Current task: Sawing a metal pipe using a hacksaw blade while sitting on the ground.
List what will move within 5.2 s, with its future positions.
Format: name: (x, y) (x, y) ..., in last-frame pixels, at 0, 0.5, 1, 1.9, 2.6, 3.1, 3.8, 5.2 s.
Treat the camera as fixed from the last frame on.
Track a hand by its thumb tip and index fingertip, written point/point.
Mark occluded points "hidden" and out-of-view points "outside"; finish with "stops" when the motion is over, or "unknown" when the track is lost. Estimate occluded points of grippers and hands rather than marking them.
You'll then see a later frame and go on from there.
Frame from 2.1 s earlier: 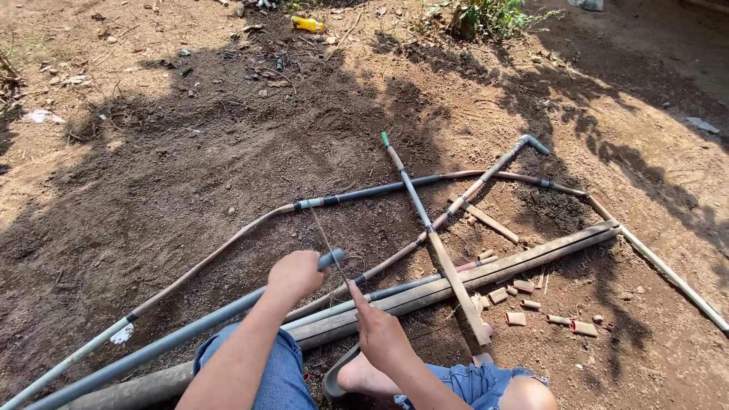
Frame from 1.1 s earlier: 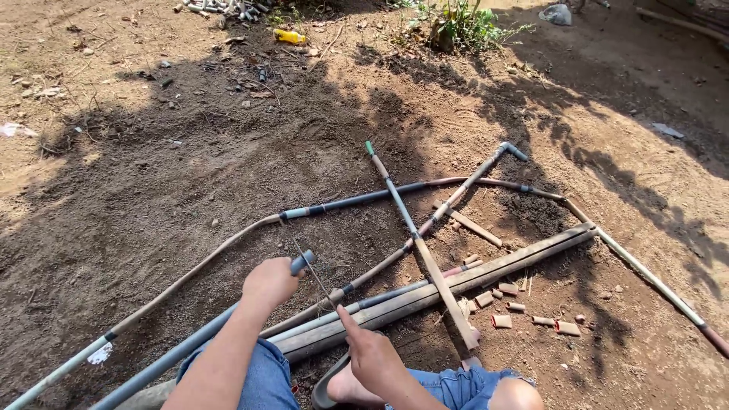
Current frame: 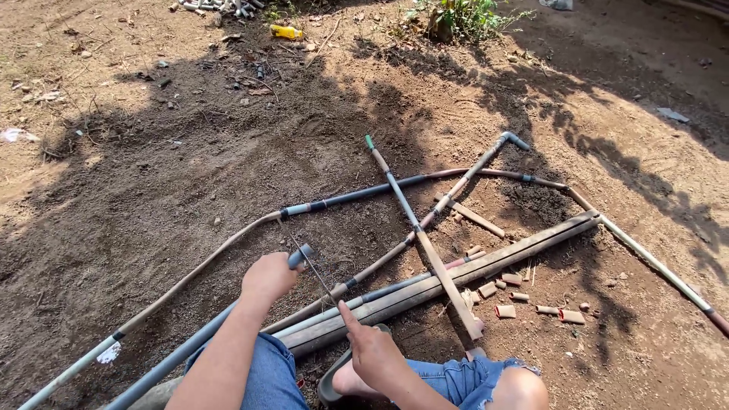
straight gray pipe: (196, 341) (191, 341) (192, 340) (206, 333) (208, 333) (212, 330) (211, 326) (212, 333)
hacksaw blade: (313, 268) (313, 264) (320, 256) (314, 265) (324, 257) (323, 255) (316, 269) (316, 258)
left hand: (296, 271)/(291, 278) (301, 276)/(293, 283) (314, 285)/(307, 288) (299, 272)/(294, 282) (319, 284)/(309, 289) (313, 287)/(311, 290) (299, 272)/(292, 282) (312, 288)/(306, 293)

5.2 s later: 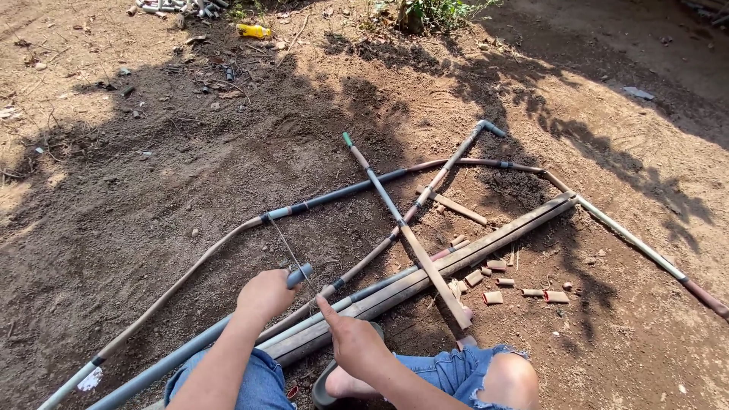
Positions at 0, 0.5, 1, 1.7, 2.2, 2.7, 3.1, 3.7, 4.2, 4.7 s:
straight gray pipe: (191, 346) (194, 343) (191, 344) (192, 345) (191, 343) (192, 347) (202, 338) (197, 332) (197, 340) (186, 349)
hacksaw blade: (295, 260) (293, 264) (290, 270) (294, 260) (291, 270) (295, 264) (295, 257) (287, 269) (298, 283) (299, 280)
left hand: (294, 290)/(287, 296) (287, 283)/(281, 292) (280, 280)/(273, 289) (290, 283)/(282, 291) (280, 278)/(273, 288) (291, 289)/(285, 296) (294, 288)/(285, 295) (273, 274)/(268, 291) (276, 280)/(269, 292) (283, 281)/(274, 291)
right hand: (335, 331)/(319, 297) (339, 338)/(323, 302) (339, 343)/(321, 305) (338, 335)/(322, 298) (339, 342)/(323, 305) (337, 336)/(323, 301) (333, 327)/(319, 292) (335, 341)/(321, 304) (340, 349)/(324, 312) (342, 352)/(328, 313)

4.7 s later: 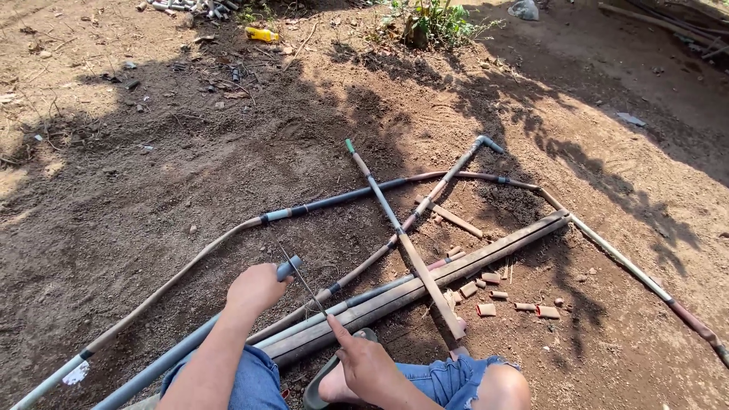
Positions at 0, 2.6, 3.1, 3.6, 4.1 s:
straight gray pipe: (188, 344) (193, 343) (180, 348) (189, 354) (163, 362)
hacksaw blade: (304, 281) (657, 379) (351, 264) (330, 300) (331, 300)
left hand: (286, 282)/(277, 291) (288, 284)/(281, 295) (284, 282)/(278, 291) (297, 264)/(284, 261) (295, 270)/(281, 271)
right hand: (342, 355)/(330, 315) outside (375, 352)/(361, 336) (367, 362)/(361, 331) (368, 364)/(359, 338)

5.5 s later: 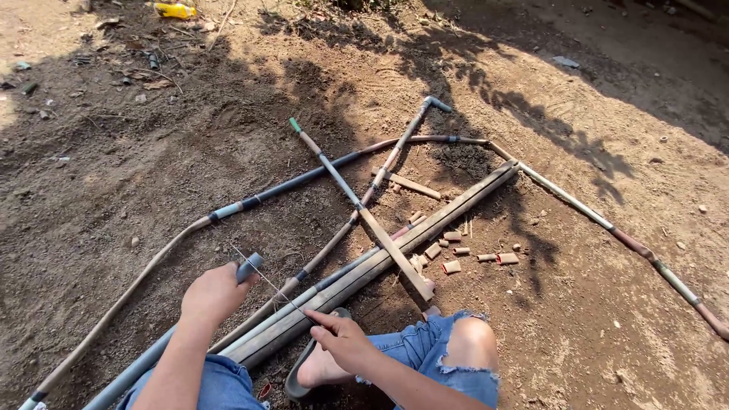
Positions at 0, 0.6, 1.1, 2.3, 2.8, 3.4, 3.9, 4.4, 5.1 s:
straight gray pipe: (161, 345) (138, 362) (134, 370) (119, 389) (121, 379) (148, 362) (148, 358) (149, 351) (148, 347)
hacksaw blade: (273, 286) (264, 287) (260, 280) (273, 287) (286, 270) (267, 285) (275, 292) (269, 287) (264, 290)
left hand: (254, 276)/(238, 290) (234, 271)/(225, 278) (244, 272)/(229, 288) (251, 286)/(236, 294) (261, 293)/(249, 297) (246, 281)/(237, 293) (246, 272)/(234, 289) (242, 270)/(228, 289) (239, 273)/(225, 295)
right hand: (317, 334)/(304, 315) (317, 343)/(304, 322) (313, 334)/(300, 314) (321, 335)/(306, 318) (317, 385)/(303, 365) (314, 336)/(299, 319) (318, 339)/(305, 322) (314, 333)/(301, 317) (313, 337)/(299, 322)

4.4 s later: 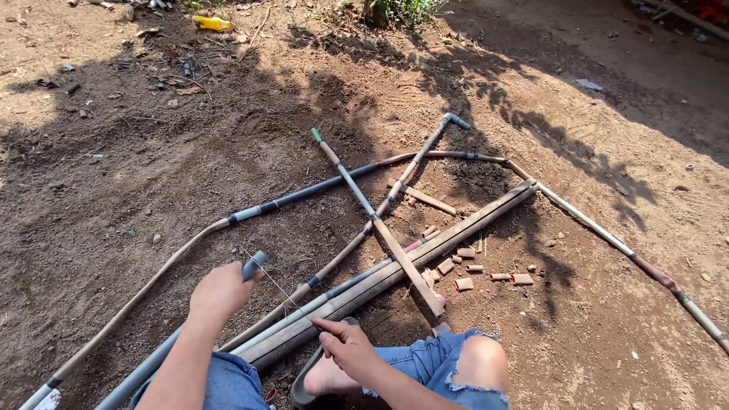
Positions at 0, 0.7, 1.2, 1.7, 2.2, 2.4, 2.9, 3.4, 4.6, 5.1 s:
straight gray pipe: (167, 346) (167, 342) (158, 360) (147, 372) (146, 369) (147, 369) (143, 373) (141, 378) (145, 367) (136, 381)
hacksaw blade: (282, 292) (278, 294) (286, 298) (292, 299) (289, 300) (292, 304) (299, 302) (300, 297) (293, 296) (289, 289)
left hand: (259, 273)/(244, 290) (255, 276)/(241, 296) (259, 280)/(246, 293) (258, 279)/(247, 292) (251, 273)/(236, 289) (248, 272)/(238, 288) (258, 274)/(244, 291) (248, 264)/(250, 272) (251, 270)/(239, 279) (254, 273)/(249, 284)
right hand: (324, 339)/(311, 323) (323, 343)/(309, 327) (326, 346)/(313, 329) (332, 345)/(320, 327) (333, 347)/(320, 331) (333, 349)/(320, 331) (345, 344)/(333, 329) (348, 342)/(337, 327) (347, 354)/(327, 324) (339, 354)/(319, 324)

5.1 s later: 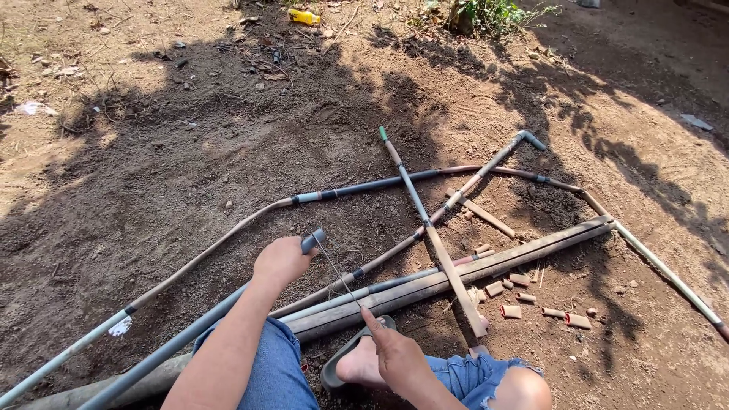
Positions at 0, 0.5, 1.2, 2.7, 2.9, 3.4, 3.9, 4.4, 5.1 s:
straight gray pipe: (198, 326) (187, 325) (208, 315) (203, 321) (208, 314) (200, 316) (182, 322) (165, 342) (240, 295)
hacksaw blade: (339, 274) (335, 264) (332, 282) (339, 284) (340, 287) (339, 288) (351, 312) (341, 303) (353, 262)
left hand: (310, 253)/(304, 262) (319, 272)/(313, 273) (307, 254)/(297, 269) (310, 260)/(303, 272) (311, 262)/(305, 274) (319, 263)/(307, 273) (315, 262)/(304, 273) (309, 264)/(296, 275) (326, 255)/(318, 259)
right hand: (376, 348)/(362, 314) (366, 330)/(352, 295) (361, 360)/(352, 320) (369, 357)/(359, 323) (368, 360)/(359, 324) (362, 379)/(359, 333) (377, 384)/(372, 349) (378, 385)/(367, 345) (384, 337)/(375, 298)

